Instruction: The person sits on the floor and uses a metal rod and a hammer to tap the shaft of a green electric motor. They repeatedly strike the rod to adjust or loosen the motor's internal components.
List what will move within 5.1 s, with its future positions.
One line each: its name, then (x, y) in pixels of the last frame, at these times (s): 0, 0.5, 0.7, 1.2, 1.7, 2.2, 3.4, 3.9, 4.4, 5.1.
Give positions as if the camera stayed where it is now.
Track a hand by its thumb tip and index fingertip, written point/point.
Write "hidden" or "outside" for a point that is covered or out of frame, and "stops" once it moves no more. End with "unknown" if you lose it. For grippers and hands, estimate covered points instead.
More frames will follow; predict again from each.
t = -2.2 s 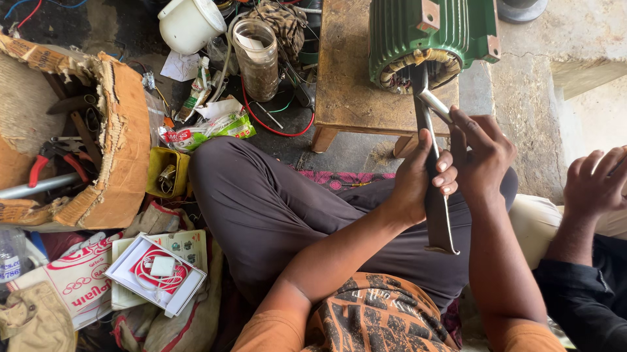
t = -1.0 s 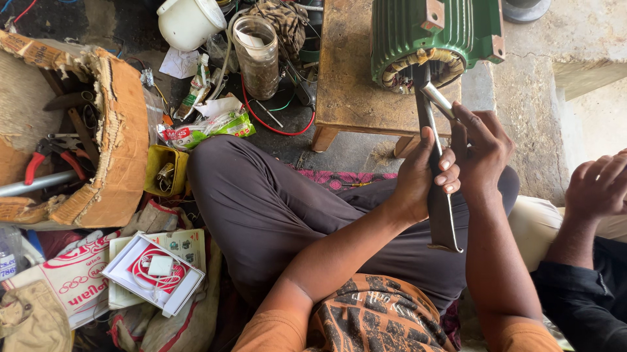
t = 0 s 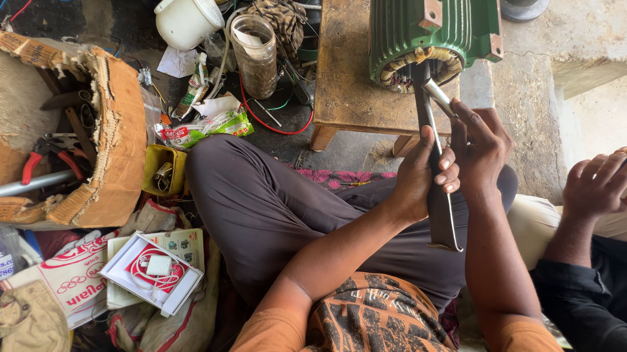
short shiny steel rod: (445, 103) (445, 103) (462, 100) (465, 98) (442, 96) (447, 91) (474, 89) (450, 94) (470, 88) (460, 90)
right hand: (457, 121)/(457, 107) (458, 121)/(457, 105) (470, 115)/(469, 98) (480, 115)/(478, 98) (465, 107)/(460, 91) (463, 109)/(455, 93) (490, 108)/(487, 86) (467, 106)/(460, 91) (486, 107)/(481, 86) (473, 107)/(469, 89)

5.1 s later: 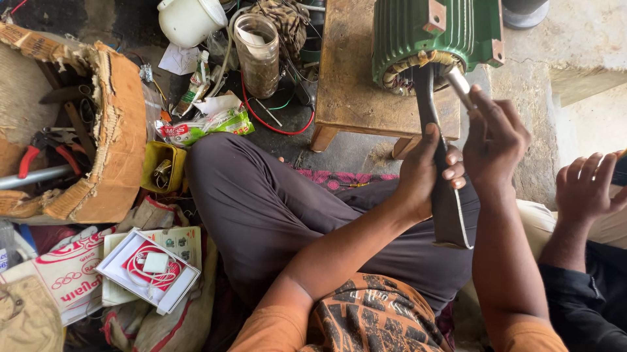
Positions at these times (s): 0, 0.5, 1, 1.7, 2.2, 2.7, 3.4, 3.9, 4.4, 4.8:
short shiny steel rod: (464, 92) (469, 94) (469, 92) (469, 89) (476, 88) (479, 89) (480, 88) (478, 91) (441, 98) (451, 93)
left hand: (429, 124)/(446, 141) (424, 127)/(444, 146) (426, 130)/(446, 153) (428, 128)/(445, 145) (429, 130)/(447, 147) (430, 128)/(448, 147) (432, 127)/(449, 145) (431, 128)/(452, 149) (424, 129)/(441, 145) (423, 136)/(439, 151)
right hand: (477, 109)/(474, 92) (484, 112)/(480, 92) (484, 110)/(479, 91) (479, 108)/(474, 84) (491, 108)/(483, 83) (490, 109)/(490, 86) (491, 106)/(491, 83) (491, 109)/(491, 86) (463, 116)/(454, 93) (471, 109)/(461, 91)

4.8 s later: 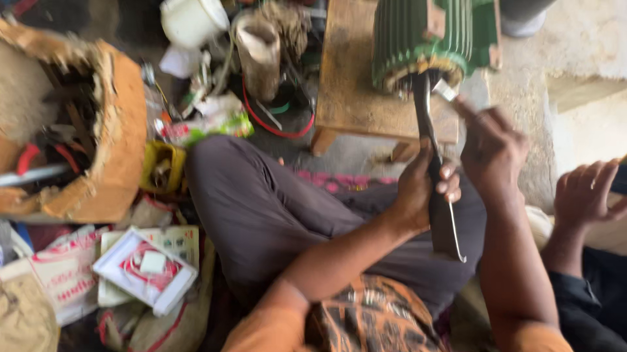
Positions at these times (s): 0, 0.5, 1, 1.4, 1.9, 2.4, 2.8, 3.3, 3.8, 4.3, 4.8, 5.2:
long flat dark metal bar: (434, 165) (433, 162) (429, 169) (429, 164) (430, 174) (428, 171) (429, 171) (429, 162) (428, 160) (442, 159) (435, 173) (454, 232)
short shiny steel rod: (452, 98) (444, 101) (463, 98) (445, 102) (482, 93) (497, 93) (495, 99) (471, 98) (450, 105) (482, 102) (481, 139) (476, 206)
left hand: (424, 140)/(440, 155) (421, 139)/(438, 164) (421, 146)/(437, 177) (420, 142)/(434, 178) (418, 156)/(433, 191) (419, 154)/(433, 183) (417, 155)/(435, 181) (418, 144)/(434, 162) (421, 129)/(436, 148) (430, 134)/(443, 150) (427, 162)/(446, 184) (449, 245)/(441, 229)
right hand: (472, 114)/(462, 96) (473, 112)/(461, 102) (482, 112)/(472, 97) (467, 112)/(456, 101) (483, 113)/(475, 106) (497, 109)/(491, 102) (496, 115)/(492, 109) (483, 113)/(475, 109) (471, 109)/(469, 115) (488, 117)/(485, 112) (474, 154)/(479, 137) (451, 224)/(455, 216)

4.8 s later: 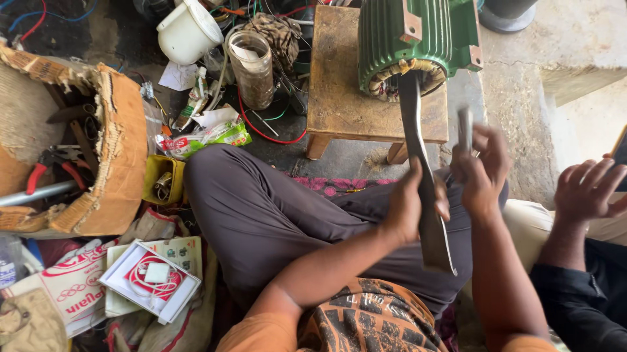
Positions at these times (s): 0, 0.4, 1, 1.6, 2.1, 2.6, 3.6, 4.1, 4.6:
green electric motor housing: (409, 46) (409, 46) (441, 50) (409, 54) stops
long flat dark metal bar: (422, 171) (448, 229) (450, 236) (445, 230) (432, 209) (424, 210) (411, 187) (429, 165) (435, 163)
short shiny steel rod: (465, 135) (469, 202) (467, 198) (460, 195) (434, 180) (435, 177) (429, 190) (453, 145) (468, 104)
left hand: (414, 161)/(434, 182) (440, 242)/(431, 227) (451, 58)/(441, 24) (484, 2)/outside (392, 69)/(383, 67) (403, 229)/(412, 231) (400, 209)/(416, 209) (427, 171)/(434, 176) (432, 166)/(439, 176)
right hand: (460, 150)/(464, 133) (445, 221)/(449, 213) (446, 221)/(446, 209) (435, 214)/(443, 179) (423, 197)/(436, 162) (417, 196)/(435, 163) (420, 204)/(432, 181) (440, 161)/(451, 142) (474, 118)/(471, 105)

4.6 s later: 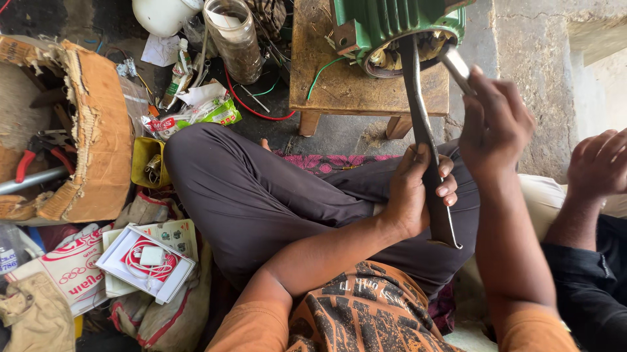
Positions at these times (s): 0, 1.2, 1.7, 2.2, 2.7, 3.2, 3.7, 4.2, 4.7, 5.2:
green electric motor housing: (400, 27) (400, 27) (400, 27) (400, 27) (400, 27) (400, 27) (400, 27) (406, 7) (401, 11) (387, 4)
long flat dark metal bar: (424, 142) (427, 148) (423, 147) (424, 147) (424, 145) (427, 150) (429, 167) (427, 208) (412, 177) (401, 149)
short shiny steel rod: (460, 74) (451, 76) (464, 66) (464, 68) (427, 76) (446, 72) (439, 125) (453, 172) (427, 137) (406, 95)
left hand: (421, 146)/(429, 156) (425, 148)/(432, 160) (419, 146)/(431, 160) (420, 147)/(433, 161) (422, 147)/(432, 160) (427, 152)/(435, 165) (439, 183)/(445, 175) (369, 44)/(360, 10) (357, 39)/(347, 4) (393, 158)/(410, 162)
right hand: (467, 91)/(464, 76) (473, 92)/(463, 74) (485, 87)/(480, 66) (483, 90)/(479, 70) (451, 92)/(439, 77) (467, 93)/(459, 74) (423, 146)/(435, 120) (417, 188)/(427, 162) (407, 154)/(414, 125) (398, 112)/(410, 85)

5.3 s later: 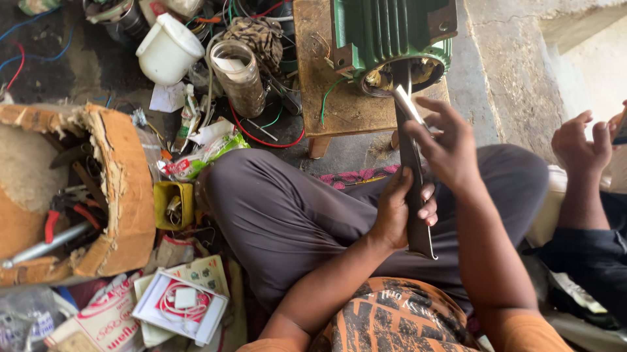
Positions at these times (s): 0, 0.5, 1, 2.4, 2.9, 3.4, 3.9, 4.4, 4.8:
long flat dark metal bar: (409, 160) (411, 155) (418, 156) (420, 145) stops
short shiny steel rod: (410, 110) (454, 89) (425, 102) (433, 91) (430, 93) (478, 81) (437, 81) (433, 83) (426, 88)
left hand: (405, 169)/(421, 175) (403, 164)/(421, 177) (409, 164)/(426, 174) (407, 138)/(429, 153) (406, 137)/(428, 148) (408, 135)/(424, 146) (405, 136)/(420, 152) (410, 142)/(430, 155) (408, 142)/(425, 152)
right hand: (415, 129)/(421, 103) (470, 108)/(466, 88) (445, 118)/(434, 97) (451, 112)/(445, 95) (449, 113)/(443, 97) (490, 99)/(494, 83) (465, 95)/(454, 83) (461, 99)/(446, 86) (455, 99)/(443, 86)

